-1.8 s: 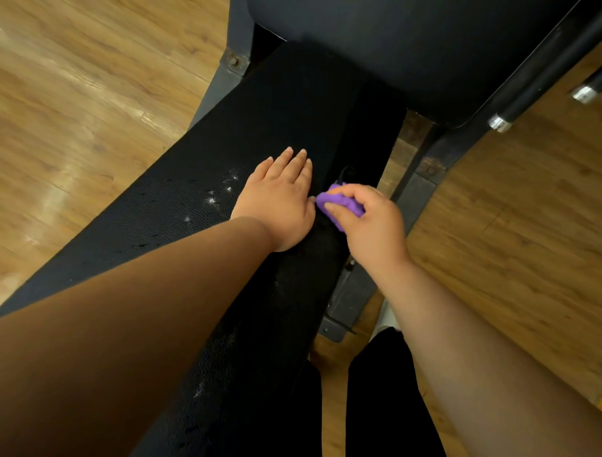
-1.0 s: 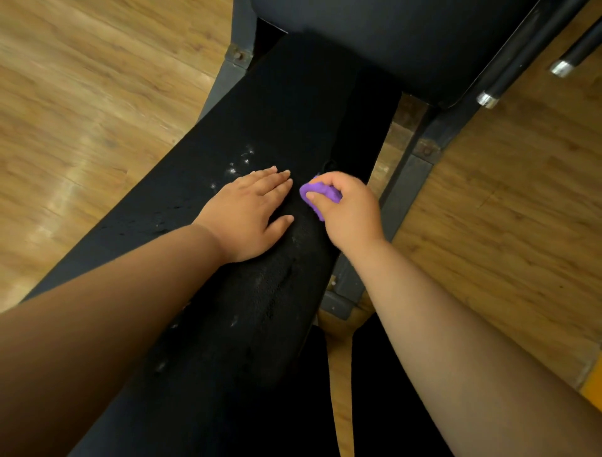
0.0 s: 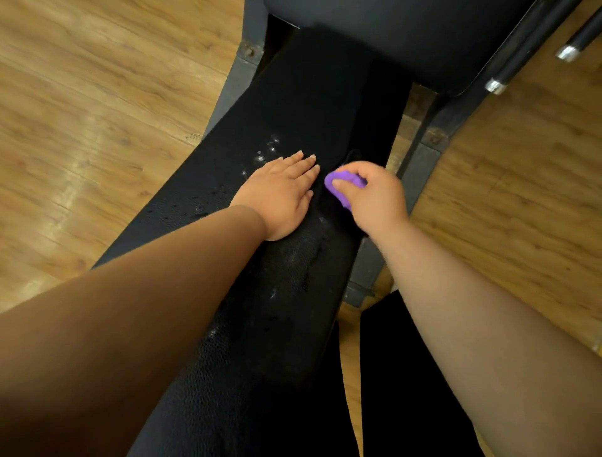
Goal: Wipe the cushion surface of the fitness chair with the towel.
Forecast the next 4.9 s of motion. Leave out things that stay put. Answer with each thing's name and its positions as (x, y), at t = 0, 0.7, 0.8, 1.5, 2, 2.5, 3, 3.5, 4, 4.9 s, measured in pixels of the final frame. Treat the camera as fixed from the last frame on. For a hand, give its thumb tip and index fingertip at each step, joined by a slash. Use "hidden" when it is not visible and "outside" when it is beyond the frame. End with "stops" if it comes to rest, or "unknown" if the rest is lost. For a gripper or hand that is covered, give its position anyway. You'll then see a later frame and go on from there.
purple towel: (343, 184) (332, 225) (335, 206) (322, 242) (310, 261) (301, 270) (300, 263) (286, 286) (272, 308) (256, 346)
left hand: (311, 187)/(318, 156) (311, 186)/(318, 157) (312, 185)/(318, 156) (294, 225)/(303, 192) (280, 240)/(294, 202) (276, 238)/(294, 203) (272, 244)/(291, 212) (218, 318)/(243, 265) (221, 312)/(244, 262) (175, 388)/(214, 309)
right hand: (335, 181)/(330, 174) (325, 220)/(321, 213) (329, 200)/(324, 195) (313, 236)/(309, 228) (301, 256)/(297, 248) (291, 265)/(290, 257) (290, 256)/(287, 251) (276, 281)/(277, 277) (261, 301)/(259, 303) (246, 341)/(242, 335)

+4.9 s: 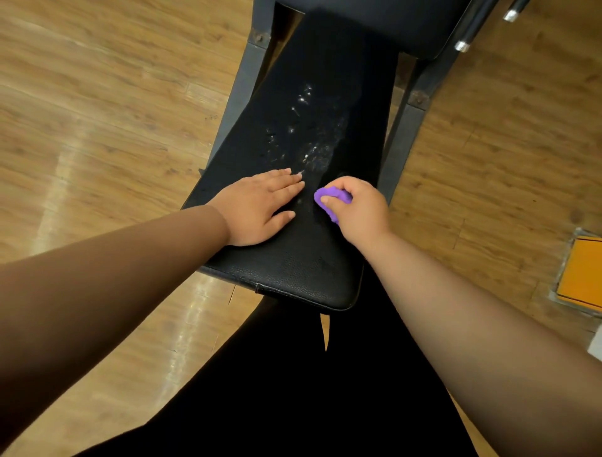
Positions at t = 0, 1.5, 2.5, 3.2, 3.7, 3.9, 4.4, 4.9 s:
purple towel: (331, 200) (303, 275) (330, 277) (295, 271) (290, 264) (272, 276) (284, 257) (296, 217)
left hand: (293, 212)/(301, 178) (275, 239)/(286, 207) (262, 244)/(278, 214) (249, 248)/(268, 215) (246, 243)/(267, 214) (247, 242)/(267, 214) (259, 227)/(271, 190) (259, 215)/(267, 182)
right hand: (324, 197)/(321, 195) (291, 272)/(290, 269) (325, 270)/(318, 276) (292, 261)/(287, 257) (283, 254)/(278, 253) (263, 267)/(260, 259) (275, 251)/(271, 247) (286, 215)/(288, 213)

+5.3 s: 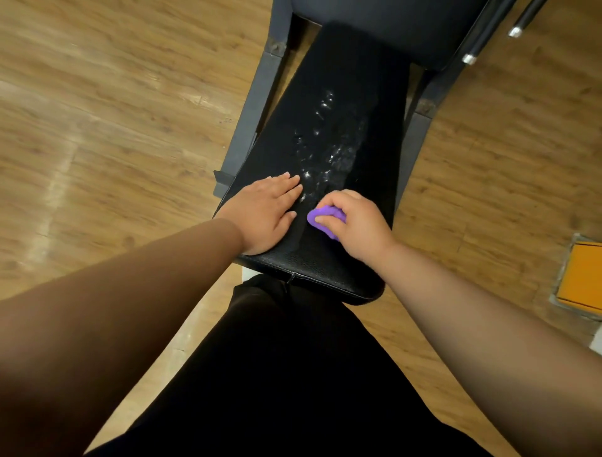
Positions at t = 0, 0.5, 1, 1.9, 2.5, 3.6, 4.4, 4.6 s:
purple towel: (325, 219) (330, 198) (331, 196) (336, 180) (335, 204) (336, 193) (342, 189) (341, 157)
left hand: (296, 207)/(301, 178) (296, 206)/(299, 178) (304, 199)/(303, 168) (304, 197)/(305, 164) (305, 196)/(305, 164) (314, 181)/(309, 148) (317, 175)/(310, 142) (316, 175)/(311, 142)
right hand: (320, 217)/(318, 215) (323, 198)/(322, 195) (323, 196)/(322, 191) (329, 179)/(328, 174) (328, 203)/(325, 197) (330, 190)/(329, 187) (333, 187)/(332, 182) (333, 154)/(332, 150)

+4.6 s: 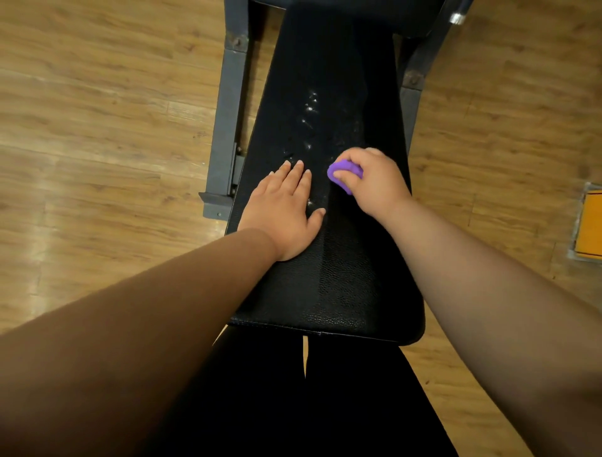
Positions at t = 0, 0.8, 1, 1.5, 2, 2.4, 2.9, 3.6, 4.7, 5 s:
purple towel: (344, 173) (355, 186) (352, 171) (355, 179) (363, 182) (363, 180) (352, 171) (351, 175) (345, 144) (346, 158)
left hand: (321, 203)/(307, 163) (331, 185)/(313, 147) (332, 183)/(313, 145) (332, 181)/(314, 143) (332, 181)/(314, 142) (332, 180)/(314, 141) (332, 177)/(314, 140) (326, 166)/(314, 132) (326, 151)/(317, 122) (327, 149)/(318, 122)
right hand: (335, 172)/(332, 166) (348, 185)/(344, 177) (346, 169)/(340, 164) (347, 178)/(341, 172) (355, 181)/(349, 176) (353, 179)/(348, 175) (347, 171)/(342, 166) (342, 174)/(337, 170) (339, 144)/(335, 141) (340, 157)/(337, 154)

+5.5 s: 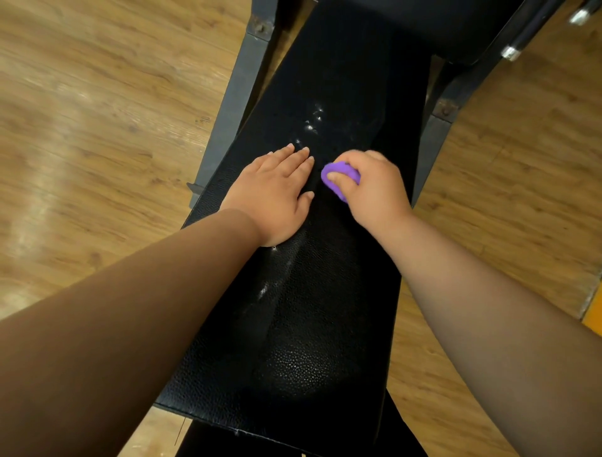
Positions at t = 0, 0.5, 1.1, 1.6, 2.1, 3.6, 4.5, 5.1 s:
purple towel: (339, 176) (343, 169) (351, 191) (349, 193) (350, 179) (341, 162) (354, 150) (355, 169)
left hand: (312, 187)/(312, 147) (319, 177)/(317, 138) (319, 174)/(316, 136) (321, 175)/(318, 137) (322, 174)/(318, 137) (322, 159)/(321, 132) (324, 160)/(321, 131) (331, 149)/(328, 120)
right hand: (330, 172)/(330, 166) (335, 166)/(335, 160) (343, 187)/(343, 182) (340, 192)/(339, 186) (340, 177)/(337, 171) (332, 141)/(347, 149) (343, 147)/(340, 140) (346, 168)/(339, 159)

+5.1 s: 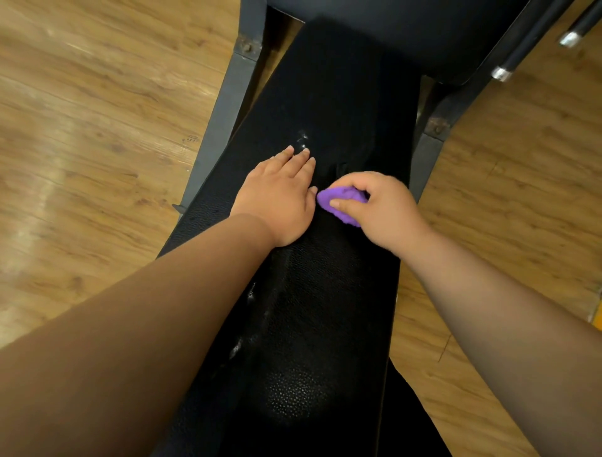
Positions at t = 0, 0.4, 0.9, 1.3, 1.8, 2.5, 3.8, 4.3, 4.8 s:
purple towel: (341, 203) (343, 198) (350, 197) (357, 192) (361, 174) (363, 165) (361, 138) (361, 128) (363, 141)
left hand: (315, 182)/(312, 149) (315, 180)/(312, 149) (316, 181)/(313, 148) (330, 170)/(322, 140) (334, 165)/(325, 135) (335, 168)/(328, 135) (340, 156)/(330, 129) (343, 152)/(334, 124) (343, 152)/(336, 124)
right hand: (331, 201)/(324, 191) (335, 194)/(330, 186) (344, 192)/(340, 188) (352, 186)/(345, 181) (353, 170)/(349, 170) (352, 161)/(351, 165) (354, 141)/(350, 142) (352, 128)/(347, 129) (354, 143)/(350, 144)

